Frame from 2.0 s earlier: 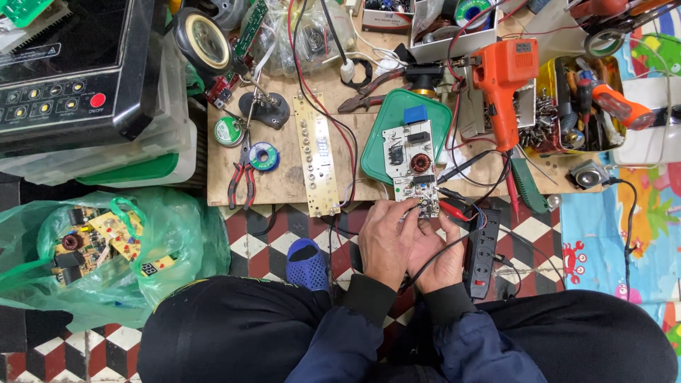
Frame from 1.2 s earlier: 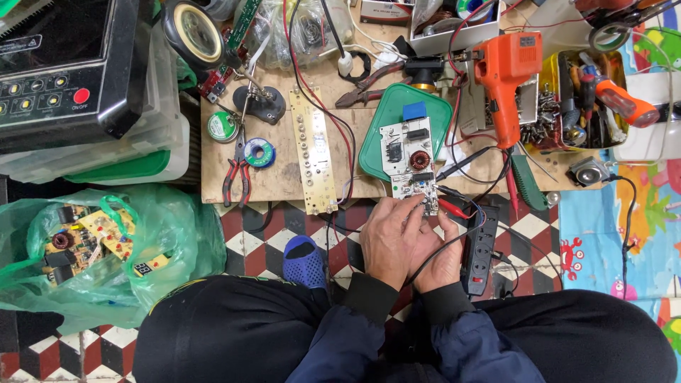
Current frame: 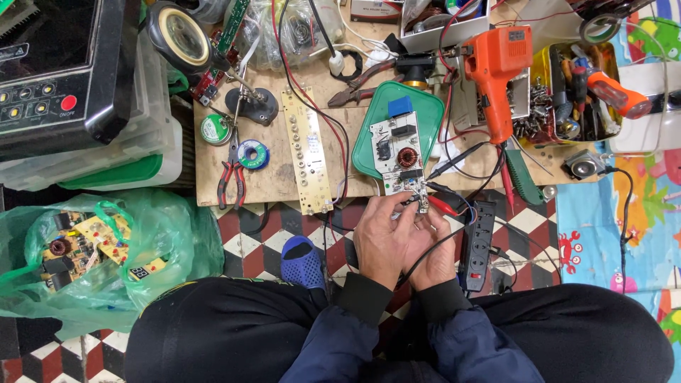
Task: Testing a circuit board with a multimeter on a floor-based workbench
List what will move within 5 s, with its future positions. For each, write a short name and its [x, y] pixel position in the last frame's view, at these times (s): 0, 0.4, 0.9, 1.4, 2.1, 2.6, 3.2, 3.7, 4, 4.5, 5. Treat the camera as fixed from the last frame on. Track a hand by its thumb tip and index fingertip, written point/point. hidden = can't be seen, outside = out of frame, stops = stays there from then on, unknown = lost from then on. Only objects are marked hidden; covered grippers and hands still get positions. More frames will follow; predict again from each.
white and green circuit board with copper coil: [399, 153] [394, 153] [393, 154] [395, 156] [384, 166] [389, 161] stops
red test lead clip: [443, 205] [437, 208] [438, 207] [440, 207] [380, 216] [380, 210] stops
left hand: [417, 206]/[413, 194] [418, 207]/[406, 198] [416, 207]/[406, 199] [412, 207]/[409, 199] [363, 202]/[380, 206] [385, 216]/[381, 207] [384, 214]/[381, 205] [383, 214]/[382, 206] [385, 215]/[382, 207] [382, 215]/[379, 210] [383, 216]/[379, 215]
right hand: [435, 210]/[420, 207] [430, 212]/[417, 206] [431, 214]/[416, 208] [434, 211]/[416, 206] [390, 217]/[415, 215] [391, 214]/[414, 211] stops

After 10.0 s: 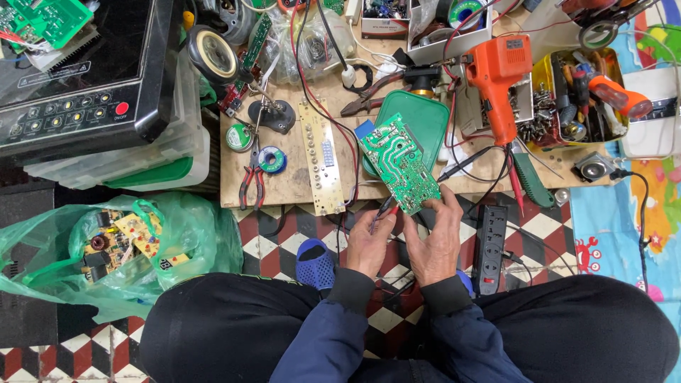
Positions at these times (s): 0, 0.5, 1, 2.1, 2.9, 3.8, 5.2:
left hand: [393, 218]/[390, 212] [394, 219]/[391, 213] [394, 218]/[391, 213] [394, 220]/[391, 214] [387, 206]/[386, 206] [391, 204]/[388, 203] [384, 210]/[382, 206]
right hand: [403, 213]/[424, 202] [403, 213]/[424, 202] [403, 213]/[424, 202] [403, 213]/[424, 203] [404, 213]/[424, 203] [405, 214]/[427, 201] [493, 198]/[495, 178]

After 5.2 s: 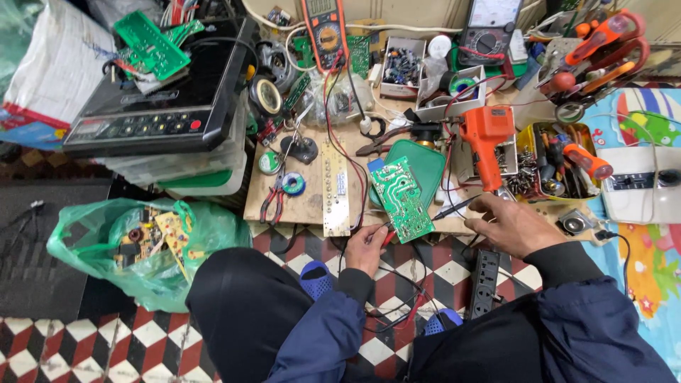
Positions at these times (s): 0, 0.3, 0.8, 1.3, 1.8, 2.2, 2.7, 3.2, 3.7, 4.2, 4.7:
right hand: [472, 223]/[477, 209] [473, 223]/[475, 209] [443, 242]/[454, 224] [398, 249]/[433, 219] [398, 247]/[434, 219] [399, 245]/[433, 219] [397, 240]/[433, 217] [398, 239]/[434, 217] [392, 240]/[424, 213] [394, 241]/[407, 215] [395, 239]/[407, 215]

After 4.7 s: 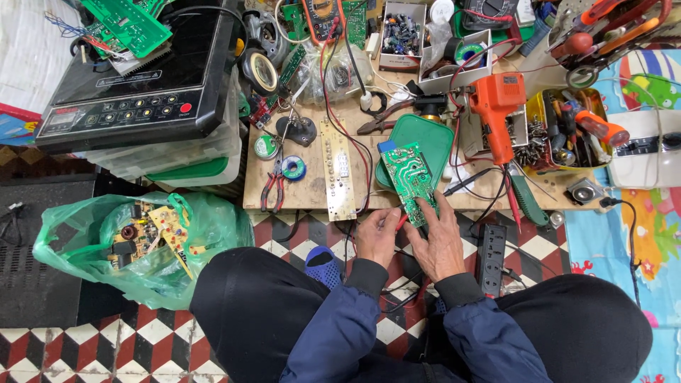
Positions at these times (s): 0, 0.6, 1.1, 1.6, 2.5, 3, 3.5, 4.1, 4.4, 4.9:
red test lead clip: [401, 222] [404, 220] [444, 208] [452, 212] [453, 213] [444, 216] [433, 213] stops
left hand: [397, 212]/[394, 213] [394, 197]/[400, 203] [374, 196]/[391, 202] [378, 201]/[394, 207] [399, 218]/[399, 218] [407, 226]/[406, 227] [395, 212]/[396, 213] [396, 210]/[397, 213] [401, 214]/[402, 217] [413, 217]/[411, 219]
right hand: [406, 224]/[418, 199] [410, 218]/[419, 196] [442, 217]/[439, 206] [442, 210]/[427, 204] [440, 213]/[426, 205] [431, 214]/[421, 213] [470, 219]/[471, 217] [448, 215]/[449, 216] [434, 213]/[433, 212] [433, 210]/[434, 215]

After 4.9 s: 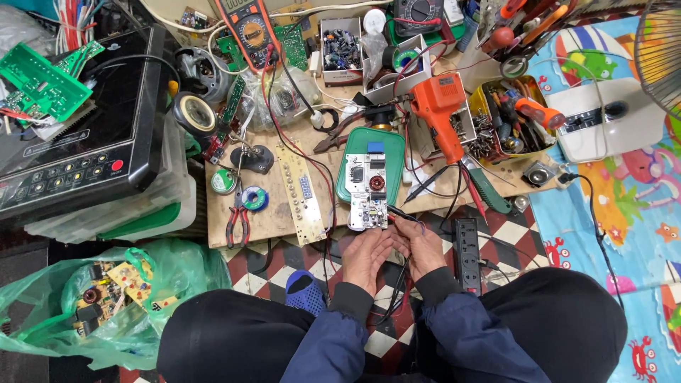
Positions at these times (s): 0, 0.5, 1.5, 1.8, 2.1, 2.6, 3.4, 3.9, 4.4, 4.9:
red test lead clip: [397, 220] [396, 221] [395, 233] [397, 233] [394, 232] [393, 231] [385, 210] stops
right hand: [397, 219]/[399, 223] [397, 219]/[398, 224] [396, 228]/[392, 230] [417, 215]/[411, 226] [392, 239]/[395, 223] [390, 233]/[393, 226] [381, 212]/[390, 213] stops

